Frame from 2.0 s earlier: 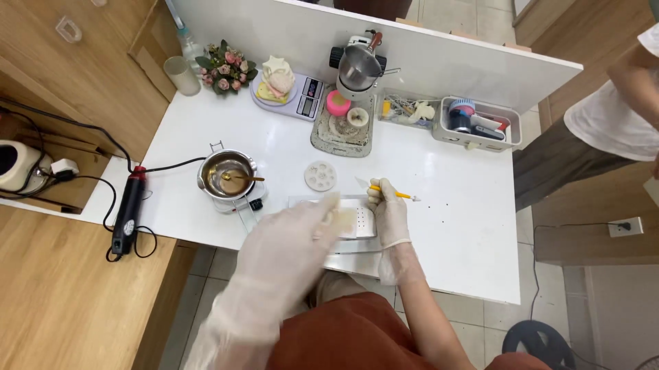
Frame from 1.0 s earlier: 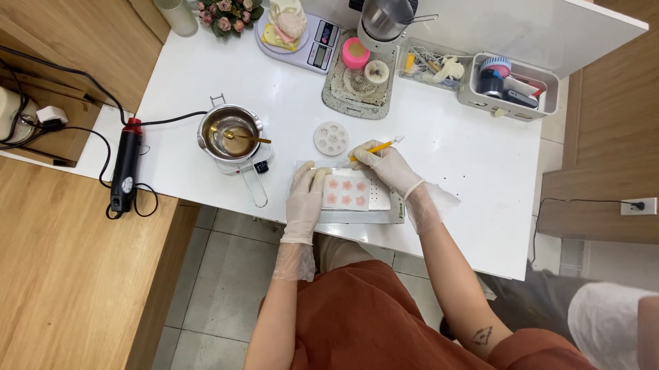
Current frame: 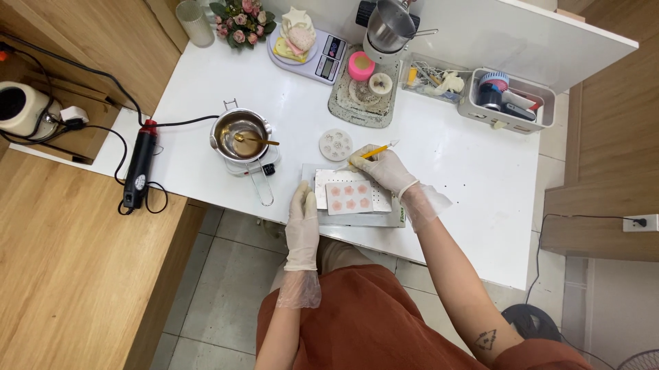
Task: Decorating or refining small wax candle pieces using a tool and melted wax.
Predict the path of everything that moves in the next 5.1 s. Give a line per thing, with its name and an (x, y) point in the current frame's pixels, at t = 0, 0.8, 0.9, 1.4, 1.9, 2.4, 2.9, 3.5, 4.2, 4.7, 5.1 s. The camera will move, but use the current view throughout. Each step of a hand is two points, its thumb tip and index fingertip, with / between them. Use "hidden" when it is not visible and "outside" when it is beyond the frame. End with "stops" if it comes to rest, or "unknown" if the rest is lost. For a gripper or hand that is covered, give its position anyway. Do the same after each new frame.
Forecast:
yellow-handled craft tool: (370, 153) (353, 149) (366, 144) (399, 155) (407, 169) (396, 165) (391, 187) (389, 177) (392, 177) (377, 171) (376, 171)
rectangular silicone mold with pink wax flowers: (349, 197) (349, 197) (349, 197) (349, 197) (347, 186) (344, 182) (341, 191) stops
left hand: (312, 196)/(304, 183) (308, 217)/(299, 206) (313, 220)/(301, 207) (348, 223)/(309, 183) (340, 206)/(302, 163) (342, 212)/(309, 188) (355, 218)/(315, 183) (354, 219)/(314, 176) (352, 220)/(313, 172) (351, 221)/(317, 168) (352, 221)/(318, 168)
right hand: (352, 160)/(351, 160) (339, 158)/(339, 158) (351, 149)/(349, 149) (388, 150)/(381, 156) (397, 161)/(389, 166) (387, 157)/(378, 162) (382, 180)/(371, 186) (373, 171)/(372, 174) (377, 171)/(374, 174) (362, 167)/(359, 171) (360, 168)/(357, 172)

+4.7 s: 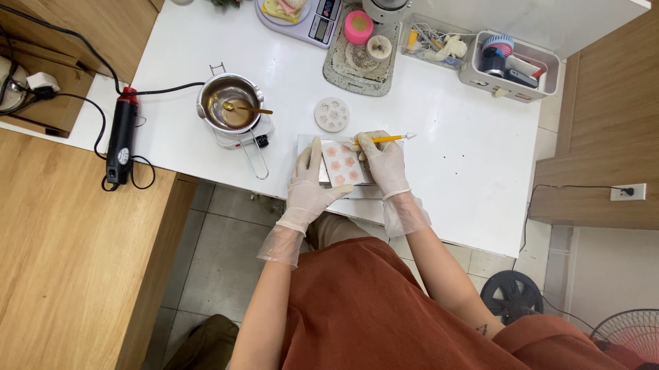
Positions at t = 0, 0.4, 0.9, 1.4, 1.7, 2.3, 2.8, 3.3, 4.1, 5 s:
yellow-handled craft tool: (378, 140) (376, 139) (375, 140) (374, 140) (377, 138) (374, 142) (373, 143) (376, 143) (383, 160) (378, 174)
left hand: (351, 192)/(314, 138) (352, 193)/(315, 138) (351, 193)/(314, 138) (351, 193)/(314, 138) (350, 193)/(314, 138) (351, 194)/(313, 138) (351, 195)/(313, 140) (351, 195)/(312, 141) (360, 193)/(316, 154) (366, 185)/(320, 158)
right hand: (361, 136)/(359, 140) (360, 137)/(357, 141) (358, 139)/(355, 142) (356, 141)/(354, 144) (359, 136)/(357, 140) (357, 141)/(355, 144) (357, 143)/(354, 147) (361, 143)/(356, 148) (365, 151)/(366, 157) (358, 165)/(360, 162)

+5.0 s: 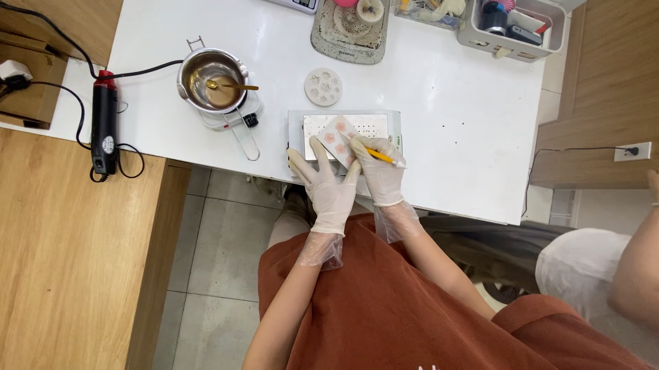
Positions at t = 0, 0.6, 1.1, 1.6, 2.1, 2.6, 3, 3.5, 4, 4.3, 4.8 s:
yellow-handled craft tool: (374, 153) (369, 157) (360, 158) (355, 159) (329, 145) (249, 82) (242, 84) (243, 81) (263, 73) (413, 103) (423, 174)
left hand: (362, 165)/(312, 138) (359, 168)/(312, 140) (357, 169)/(312, 137) (351, 171)/(311, 136) (323, 154)/(279, 121) (212, 86)/(225, 79) (203, 81)/(224, 78) (193, 84)/(220, 87) (174, 89)/(199, 85) (287, 147)/(276, 127) (337, 159)/(321, 133)
right hand: (353, 145)/(355, 141) (348, 149)/(350, 147) (339, 151)/(343, 147) (335, 153)/(338, 150) (304, 137)/(308, 134) (230, 82)/(233, 76) (224, 80)/(226, 79) (224, 79)/(230, 81) (245, 71)/(250, 70) (384, 92)/(383, 93) (415, 160)/(407, 160)

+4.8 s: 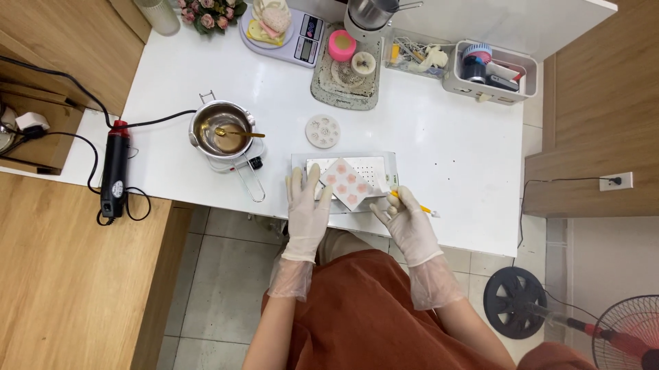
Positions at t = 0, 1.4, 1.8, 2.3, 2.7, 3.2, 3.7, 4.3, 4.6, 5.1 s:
yellow-handled craft tool: (411, 201) (350, 124) (392, 169) (369, 155) (379, 200) (375, 205) (375, 211) (368, 213) stops
rectangular silicone mold with pink wax flowers: (346, 184) (346, 184) (334, 174) (330, 176) (327, 168) stops
left hand: (329, 191)/(313, 167) (341, 218)/(325, 193) (337, 214)/(310, 185) (342, 220)/(315, 189) (353, 219)/(319, 188) (356, 220)/(318, 188) (354, 221)/(316, 186) stops
right hand: (403, 188)/(396, 189) (330, 127)/(328, 132) (382, 158)/(374, 161) (352, 151)/(349, 154) (362, 191)/(363, 192) (358, 196)/(359, 196) (356, 200)/(358, 201) (347, 199)/(348, 205) stops

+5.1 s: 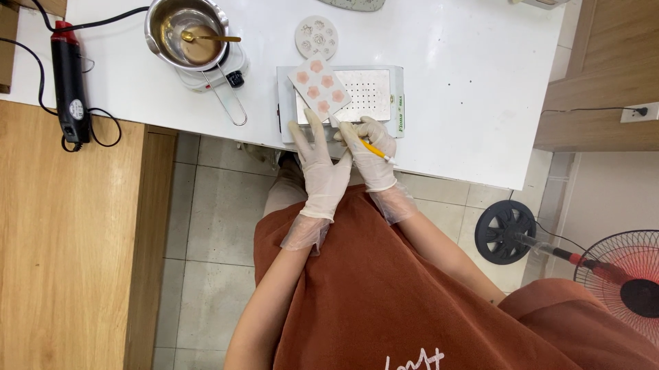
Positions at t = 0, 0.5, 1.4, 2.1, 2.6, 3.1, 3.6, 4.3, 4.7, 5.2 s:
yellow-handled craft tool: (367, 145) (365, 147) (361, 146) (357, 146) (354, 143) (262, 42) (234, 18) (275, 3) (298, 0) outside
left hand: (355, 149)/(305, 110) (353, 150)/(305, 110) (353, 147)/(304, 109) (349, 147)/(305, 109) (342, 147)/(303, 112) (242, 65)/(190, 11) (202, 56)/(184, 29) (216, 68)/(195, 42) (234, 63)/(212, 30) (243, 128)/(214, 113)
right hand: (343, 128)/(350, 138) (341, 129)/(348, 138) (336, 130)/(344, 139) (333, 129)/(338, 137) (325, 126)/(333, 134) (226, 32)/(231, 34) (211, 18)/(213, 8) (249, 7)/outside (271, 6)/outside outside

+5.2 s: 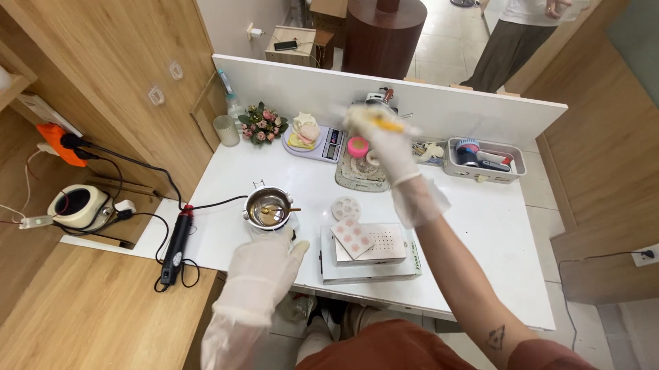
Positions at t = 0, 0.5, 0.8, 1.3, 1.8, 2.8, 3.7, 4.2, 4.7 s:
yellow-handled craft tool: (379, 122) (403, 137) (391, 251) (409, 211) (402, 229) (382, 231) (353, 196) (371, 211) (405, 230)
left hand: (306, 245)/(289, 241) (309, 255)/(272, 237) (342, 272)/(290, 250) (307, 247)/(293, 248) (356, 278)/(319, 251) (362, 272)/(326, 246) (362, 261)/(323, 243) (365, 263)/(321, 241) (376, 267)/(329, 242)
right hand: (355, 117)/(352, 122) (359, 164)/(350, 154) (385, 279)/(372, 266) (386, 224)/(379, 223) (388, 222)/(381, 223) (368, 228)/(368, 233) (340, 194)/(340, 200) (356, 208)/(356, 215) (389, 224)/(391, 228)

